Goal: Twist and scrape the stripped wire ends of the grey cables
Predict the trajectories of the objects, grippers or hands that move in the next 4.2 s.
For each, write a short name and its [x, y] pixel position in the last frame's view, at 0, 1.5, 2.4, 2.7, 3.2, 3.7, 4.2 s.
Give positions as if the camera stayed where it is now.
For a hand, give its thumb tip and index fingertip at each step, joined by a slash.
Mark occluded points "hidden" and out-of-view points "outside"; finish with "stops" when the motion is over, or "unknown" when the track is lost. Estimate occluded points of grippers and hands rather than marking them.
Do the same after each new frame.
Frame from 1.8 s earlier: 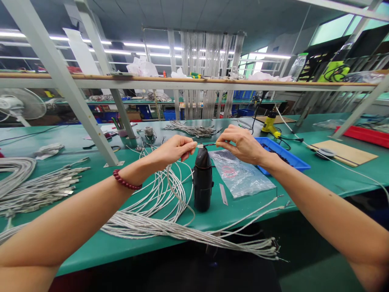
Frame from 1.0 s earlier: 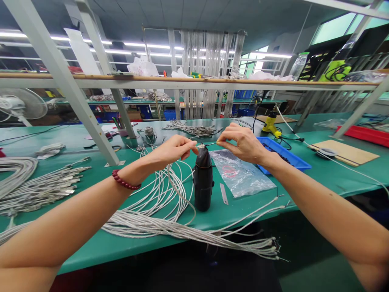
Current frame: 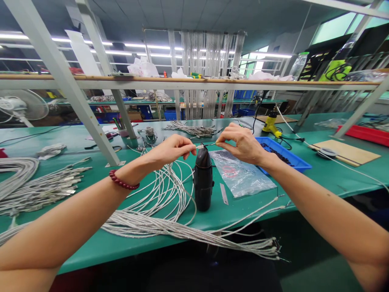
grey braided cable: [199, 147] [160, 147] hidden hidden hidden hidden hidden
grey braided cable: [257, 211] [257, 211] [257, 211] [257, 211] [256, 218] [275, 224] [261, 224]
left hand: [199, 148]/[196, 159] [159, 129]/[161, 138] [219, 228]/[219, 227] [232, 220]/[234, 222] [246, 228]/[246, 234] [275, 238]/[278, 231] [261, 230]/[261, 238]
right hand: [217, 143]/[219, 147] [240, 136]/[238, 130] [263, 229]/[258, 228] [252, 215]/[253, 224] [266, 208]/[259, 210] [278, 210]/[272, 212] [272, 206]/[269, 214]

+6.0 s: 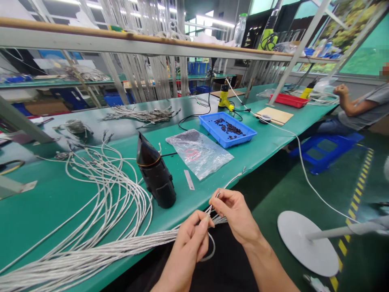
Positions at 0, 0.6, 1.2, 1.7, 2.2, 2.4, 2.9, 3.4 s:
grey braided cable: [208, 213] [200, 218] [199, 218] [204, 222] [203, 221] [203, 221] [202, 224] [199, 226]
left hand: [207, 217]/[211, 228] [201, 217]/[204, 229] [201, 216]/[204, 227] [207, 222]/[209, 233] [204, 221]/[207, 233] [204, 221]/[208, 233] [203, 222]/[207, 234] [200, 226]/[203, 238]
right hand: [209, 198]/[215, 209] [200, 173]/[200, 179] [193, 183]/[194, 184] [191, 185]/[194, 182] [191, 186]/[192, 183] [191, 186]/[192, 183] [192, 187]/[191, 184] [192, 184]/[191, 180]

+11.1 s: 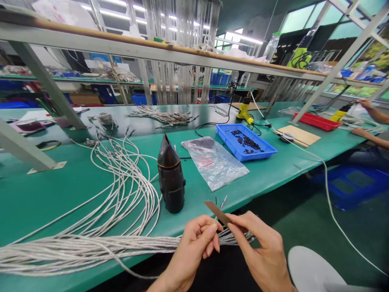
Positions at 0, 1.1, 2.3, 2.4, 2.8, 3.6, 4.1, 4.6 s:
grey braided cable: [216, 221] [214, 222] [214, 225] [214, 225] [215, 226] [217, 228] [219, 229] [214, 221]
flat metal blade: [218, 213] [214, 214] [213, 217] [213, 217] [213, 218] [215, 219] [217, 220] [220, 225]
left hand: [219, 222]/[222, 232] [214, 220]/[217, 241] [213, 222]/[214, 246] [213, 223]/[214, 246] [212, 222]/[213, 246] [216, 227]/[221, 248] [218, 228]/[218, 248] [214, 223]/[214, 242]
right hand: [232, 225]/[226, 219] [231, 224]/[223, 220] [230, 226]/[221, 219] [230, 227]/[221, 219] [230, 228]/[220, 220] [228, 228]/[220, 222] [229, 230]/[222, 225] [236, 227]/[233, 227]

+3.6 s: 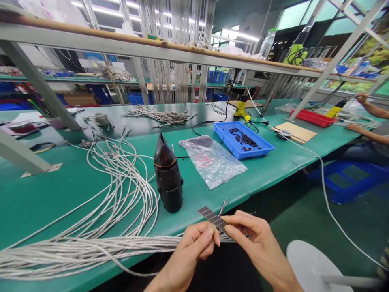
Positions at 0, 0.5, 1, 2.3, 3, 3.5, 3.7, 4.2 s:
flat metal blade: [213, 217] [215, 219] [218, 223] [210, 229] [223, 210] [216, 216] stops
left hand: [213, 225]/[218, 245] [215, 226]/[216, 246] [211, 221]/[212, 240] [211, 231]/[216, 244] [217, 223]/[215, 242] [216, 227]/[217, 248] [217, 227]/[219, 246] [216, 227]/[219, 244]
right hand: [225, 226]/[218, 220] [226, 228]/[219, 223] [234, 224]/[230, 225] [233, 229]/[224, 232] [234, 223]/[230, 221] [230, 224]/[225, 223] stops

